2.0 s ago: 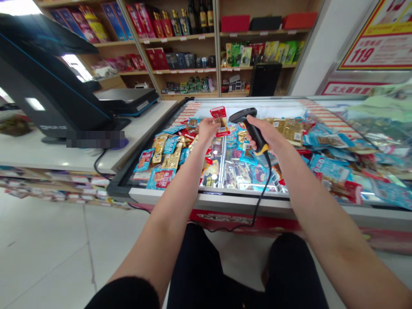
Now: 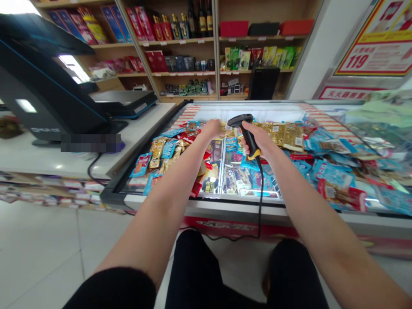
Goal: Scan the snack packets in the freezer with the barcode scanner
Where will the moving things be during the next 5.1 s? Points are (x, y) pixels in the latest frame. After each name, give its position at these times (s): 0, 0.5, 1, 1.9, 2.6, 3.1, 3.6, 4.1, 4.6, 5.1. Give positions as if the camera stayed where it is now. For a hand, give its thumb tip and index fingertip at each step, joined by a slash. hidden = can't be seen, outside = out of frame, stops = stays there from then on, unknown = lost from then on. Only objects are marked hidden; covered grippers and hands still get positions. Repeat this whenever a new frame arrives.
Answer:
black and yellow barcode scanner: (248, 133) (250, 131) (248, 133) (248, 132) (296, 127) (294, 132) (249, 133) (241, 135) (247, 133) (246, 133)
gold snack packet: (224, 130) (220, 131) (218, 132) (216, 131) (255, 131) (262, 133) hidden hidden hidden hidden
gold snack packet: hidden hidden hidden hidden hidden hidden hidden (205, 143) (219, 138) (215, 134)
left hand: (223, 136)/(222, 127) (217, 133)/(214, 129) (216, 131)/(213, 129) (217, 130)/(213, 127) (252, 134)/(245, 131) (254, 142)/(252, 140) (205, 145)/(206, 140) (206, 153)/(202, 137) (214, 147)/(217, 135) (211, 137)/(210, 132)
right hand: (241, 120)/(242, 132) (245, 117)/(243, 130) (243, 119)/(242, 133) (243, 121)/(243, 133) (295, 108)/(287, 124) (290, 115)/(286, 130) (242, 121)/(244, 133) (234, 123)/(236, 136) (241, 120)/(242, 133) (240, 120)/(243, 135)

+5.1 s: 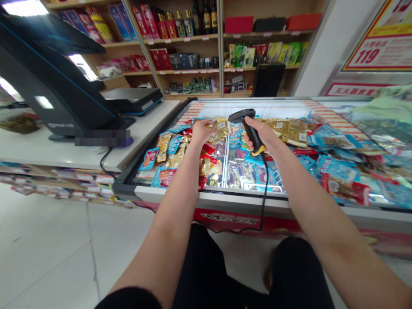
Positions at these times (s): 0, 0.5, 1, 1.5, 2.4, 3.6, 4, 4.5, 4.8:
black and yellow barcode scanner: (250, 128) (249, 128) (249, 129) (265, 127) (316, 127) (250, 126) (253, 128) stops
gold snack packet: (219, 130) (219, 128) (219, 128) (236, 125) (281, 131) hidden hidden hidden hidden
blue snack packet with brown window: hidden hidden hidden hidden hidden (210, 127) (226, 142) (231, 141) (227, 127)
left hand: (215, 133)/(214, 128) (216, 129)/(213, 124) (215, 129)/(213, 124) (232, 127)/(227, 121) (277, 136)/(274, 130) (214, 130)/(212, 125) (224, 146)/(226, 137) (223, 142)/(222, 140) (219, 123)/(216, 123)
right hand: (244, 115)/(247, 130) (243, 116)/(245, 131) (243, 116)/(245, 131) (261, 111)/(259, 126) (316, 107)/(306, 124) (245, 113)/(247, 127) stops

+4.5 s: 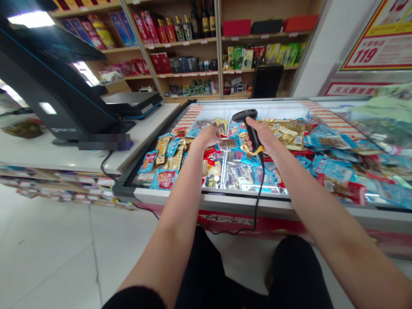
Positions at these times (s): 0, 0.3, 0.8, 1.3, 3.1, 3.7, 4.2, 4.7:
black and yellow barcode scanner: (251, 129) (249, 128) (243, 134) (243, 135) (249, 134) (320, 122) (288, 127) (236, 132)
blue snack packet with brown window: (228, 142) (223, 129) (221, 123) (219, 124) (223, 125) (287, 128) (267, 132) (267, 132)
left hand: (220, 143)/(219, 142) (216, 125)/(214, 125) (213, 120)/(210, 123) (213, 120)/(210, 124) (217, 124)/(214, 124) (285, 129)/(283, 126) (241, 128)/(241, 124) unknown
right hand: (245, 115)/(247, 128) (243, 116)/(244, 129) (235, 124)/(240, 136) (234, 125)/(239, 136) (241, 122)/(244, 134) (322, 101)/(309, 117) (285, 109)/(281, 125) (229, 121)/(233, 133)

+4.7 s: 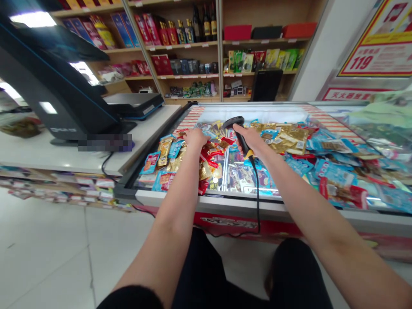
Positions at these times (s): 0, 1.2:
right hand: (232, 124)/(237, 136) (244, 115)/(241, 130)

